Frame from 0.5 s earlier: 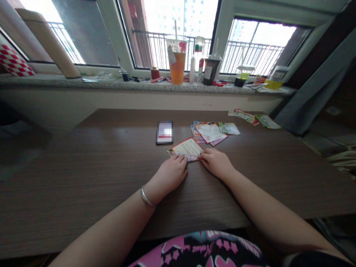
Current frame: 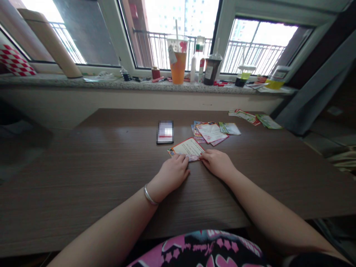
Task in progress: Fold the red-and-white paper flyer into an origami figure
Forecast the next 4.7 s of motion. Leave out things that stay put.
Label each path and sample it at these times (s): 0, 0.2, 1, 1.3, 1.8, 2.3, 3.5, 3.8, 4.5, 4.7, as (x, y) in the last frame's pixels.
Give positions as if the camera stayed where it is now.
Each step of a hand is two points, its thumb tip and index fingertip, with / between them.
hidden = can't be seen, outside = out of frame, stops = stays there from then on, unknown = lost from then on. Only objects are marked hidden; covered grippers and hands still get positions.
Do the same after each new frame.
left hand: (189, 170)/(189, 161) (190, 172)/(189, 160) (192, 170)/(191, 159) (193, 171)/(196, 158) stops
right hand: (202, 159)/(201, 160) (202, 159)/(200, 159) (201, 158)/(199, 158) (201, 158)/(199, 158) (201, 160)/(199, 161) (200, 162)/(199, 163) (211, 158)/(210, 160) (216, 158)/(214, 160) (205, 161)/(199, 161) (202, 163)/(198, 163)

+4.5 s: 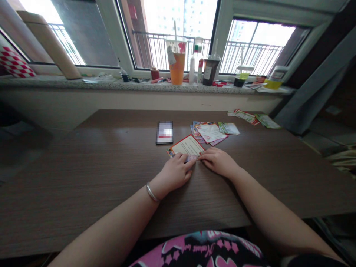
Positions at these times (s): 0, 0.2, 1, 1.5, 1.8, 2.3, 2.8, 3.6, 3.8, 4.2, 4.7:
red-and-white paper flyer: (188, 148) (187, 147) (185, 147) (186, 148) (187, 148) (186, 149) (187, 150) (187, 150) (186, 150) (189, 154) (191, 162)
left hand: (191, 171)/(196, 159) (193, 170)/(196, 159) (192, 167)/(195, 159) (183, 167)/(189, 163) (181, 166)/(187, 165) (179, 166)/(182, 167) (176, 167)/(180, 170) (176, 167)/(178, 172) (181, 165)/(185, 160) (183, 168)/(183, 164) (185, 170)/(182, 162)
right hand: (203, 161)/(198, 160) (201, 162)/(197, 162) (200, 159)/(199, 160) (201, 160)/(200, 161) (201, 160)/(200, 161) (201, 160)/(200, 160) (202, 160)/(200, 161) (202, 160)/(201, 162) (201, 161)/(199, 161) (204, 156)/(198, 153) (200, 160)/(196, 159)

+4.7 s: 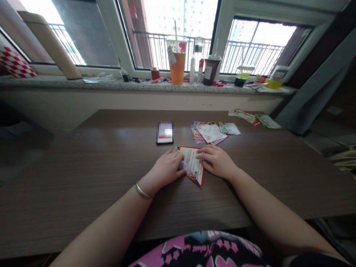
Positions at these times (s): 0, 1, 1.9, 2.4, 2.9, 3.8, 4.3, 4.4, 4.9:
red-and-white paper flyer: (191, 162) (191, 162) (191, 159) (192, 156) (194, 156) (199, 155) stops
left hand: (186, 170)/(183, 163) (187, 170)/(186, 165) (187, 172)/(188, 164) (187, 166)/(190, 160) (186, 173)/(191, 160) (194, 180)/(198, 160) (194, 180)/(199, 163) stops
right hand: (201, 161)/(197, 159) (198, 171)/(195, 164) (199, 174)/(194, 165) (200, 177)/(192, 164) (200, 169)/(198, 170) (205, 155)/(207, 157) (206, 152)/(207, 154) stops

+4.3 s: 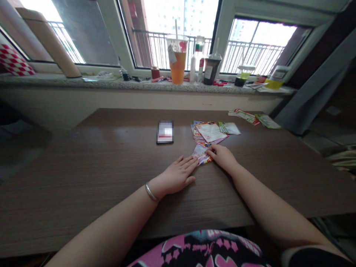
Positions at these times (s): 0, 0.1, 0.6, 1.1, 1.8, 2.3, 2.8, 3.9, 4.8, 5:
left hand: (194, 179)/(200, 162) (195, 180)/(200, 162) (194, 179)/(199, 164) (193, 183)/(202, 166) (192, 177)/(200, 170) (190, 173)/(197, 171) (190, 173)/(197, 166) (190, 171)/(192, 169) (191, 173)/(196, 169) (192, 174)/(197, 169)
right hand: (207, 152)/(208, 154) (207, 152)/(208, 153) (208, 152)/(210, 153) (212, 152)/(214, 155) (200, 162)/(203, 161) (202, 163)/(204, 165) (200, 160)/(203, 162) (198, 161)/(202, 161) stops

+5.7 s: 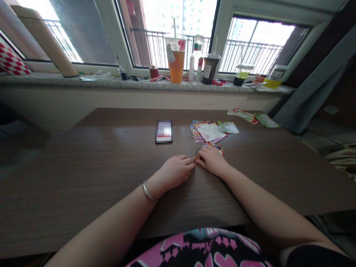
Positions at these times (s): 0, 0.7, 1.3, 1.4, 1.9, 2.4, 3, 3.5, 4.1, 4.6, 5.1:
red-and-white paper flyer: (201, 156) (200, 158) (199, 158) (199, 159) (197, 157) (194, 156) (191, 154) stops
left hand: (191, 172)/(195, 168) (186, 169)/(189, 170) (185, 169)/(187, 171) (186, 168)/(188, 170) (189, 168)/(190, 167) (192, 172)/(194, 164) (193, 171)/(193, 167) (193, 176)/(196, 160) stops
right hand: (196, 161)/(199, 160) (196, 161)/(199, 160) (196, 161)/(200, 161) (196, 162)/(200, 161) (194, 163)/(196, 154) (197, 159)/(196, 146) (196, 159)/(195, 154) (195, 160)/(195, 151) (193, 171)/(195, 149) (193, 174)/(195, 150) (196, 163)/(201, 145)

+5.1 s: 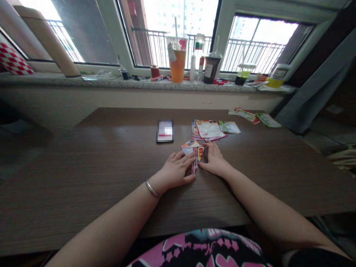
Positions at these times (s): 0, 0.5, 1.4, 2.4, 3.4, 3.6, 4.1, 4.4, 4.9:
red-and-white paper flyer: (194, 154) (194, 154) (194, 155) (194, 154) (193, 155) (192, 154) (192, 158) stops
left hand: (194, 177)/(197, 158) (195, 178)/(197, 159) (195, 179)/(197, 159) (196, 178)/(197, 159) (193, 177)/(197, 159) (197, 178)/(197, 158) (195, 174)/(194, 163) (194, 172)/(194, 153) (195, 170)/(192, 152)
right hand: (198, 163)/(202, 145) (201, 156)/(205, 144) (204, 151)/(208, 143) (207, 148)/(207, 145) (204, 153)/(204, 149) (203, 154)/(201, 151) (199, 159)/(196, 153) (199, 160)/(195, 154) (203, 160)/(196, 158)

